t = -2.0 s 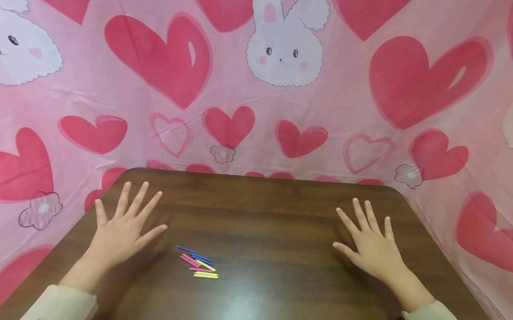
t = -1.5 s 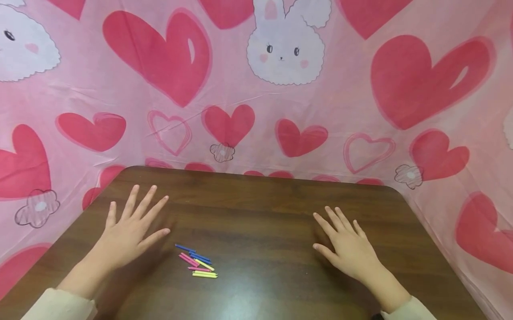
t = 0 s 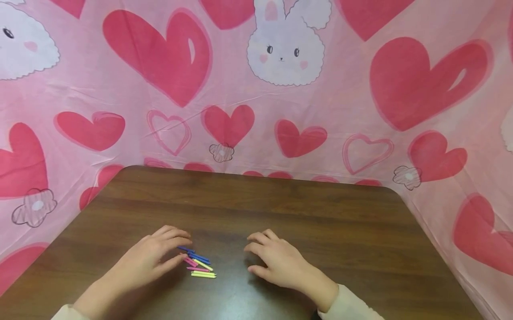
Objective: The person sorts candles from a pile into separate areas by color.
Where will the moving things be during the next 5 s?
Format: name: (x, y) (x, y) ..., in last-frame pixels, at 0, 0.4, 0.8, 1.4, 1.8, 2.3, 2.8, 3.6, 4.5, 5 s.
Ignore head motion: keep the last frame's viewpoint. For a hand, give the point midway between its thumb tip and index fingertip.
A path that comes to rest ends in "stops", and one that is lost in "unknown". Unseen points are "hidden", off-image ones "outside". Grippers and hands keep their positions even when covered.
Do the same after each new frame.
yellow candle: (204, 276) (204, 276) (204, 276) (204, 276) (204, 276) (202, 281) (204, 286) (210, 277) (231, 256) (247, 245)
left hand: (188, 255) (189, 269) (189, 277) (192, 278) (191, 278) (193, 278) (196, 281) (191, 281) stops
right hand: (246, 264) (231, 275) (219, 282) (212, 284) (213, 287) (216, 286) (219, 283) (224, 278) (243, 259) (257, 249)

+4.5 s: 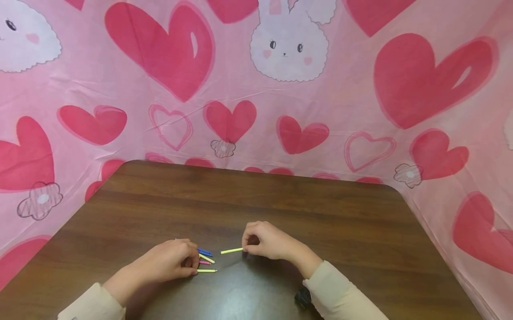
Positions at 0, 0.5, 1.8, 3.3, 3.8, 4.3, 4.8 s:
yellow candle: (232, 251) (248, 241) (271, 223) stops
yellow candle: (206, 270) (206, 270) (207, 270) (206, 272) (202, 270) (197, 268) (194, 264)
left hand: (193, 277) (192, 276) (194, 276) (191, 277) (186, 277) (182, 274) (179, 270)
right hand: (244, 254) (258, 244) (280, 228) (281, 228) (285, 228) (285, 235) (277, 246)

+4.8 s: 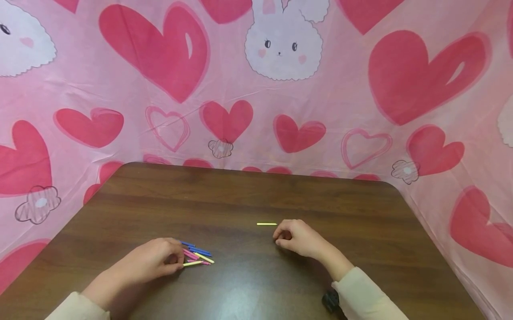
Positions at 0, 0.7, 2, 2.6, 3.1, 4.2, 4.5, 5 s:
yellow candle: (192, 264) (193, 252) (209, 230) (220, 227) (230, 219) (246, 217) (252, 217) (262, 220)
left hand: (178, 270) (180, 258) (197, 236) (208, 231) (219, 224) (237, 219) (243, 220) (252, 222)
right hand: (276, 244) (257, 259) (225, 268) (216, 266) (212, 265) (214, 265) (216, 264) (221, 262)

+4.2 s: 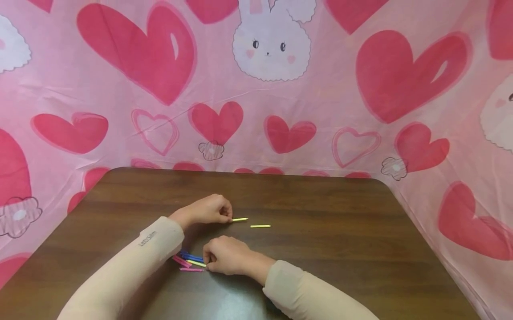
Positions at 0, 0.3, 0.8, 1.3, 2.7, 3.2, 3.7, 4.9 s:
yellow candle: (239, 220) (245, 220) (256, 222) stops
yellow candle: (196, 263) (197, 266) (201, 266) (201, 266) (202, 267) (204, 264) (209, 261) (246, 236)
left hand: (229, 223) (236, 223) (245, 225) (249, 225) (246, 223) (233, 217) (217, 213) (182, 232)
right hand: (207, 271) (209, 270) (215, 268) (216, 268) (216, 268) (217, 266) (221, 264) (256, 243)

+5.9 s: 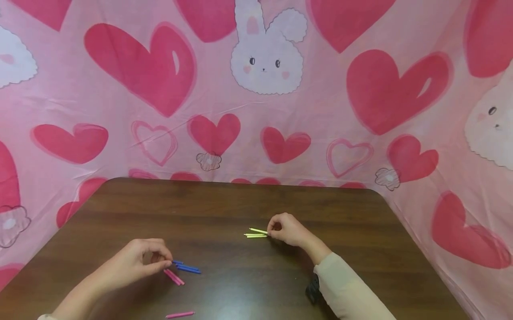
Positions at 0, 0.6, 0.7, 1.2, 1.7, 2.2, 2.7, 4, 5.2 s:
pink candle: (180, 315) (180, 315) (180, 315) (180, 315) (181, 315) (181, 315) (179, 316) (158, 287) (163, 252)
left hand: (168, 268) (169, 291) (168, 295) (165, 311) outside outside outside (142, 294) (148, 260)
right hand: (269, 236) (265, 234) (263, 234) (264, 235) (264, 234) (264, 232) (256, 232) (224, 248) (189, 284)

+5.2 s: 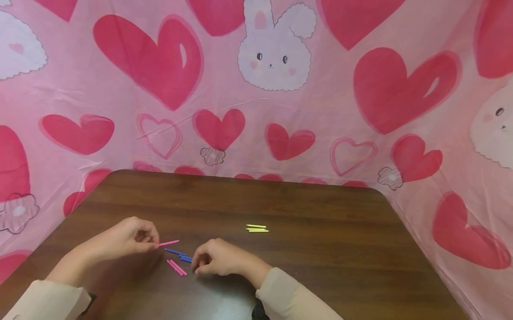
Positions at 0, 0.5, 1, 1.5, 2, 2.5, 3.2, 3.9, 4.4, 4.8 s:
pink candle: (168, 244) (183, 236) (198, 232) (211, 231) (217, 233) stops
pink candle: (175, 268) (175, 268) (175, 268) (175, 268) (175, 268) (175, 268) (168, 279) stops
left hand: (153, 251) (170, 242) (184, 237) (200, 235) (206, 236) (208, 235) (208, 235) (208, 234) (205, 233) (195, 233)

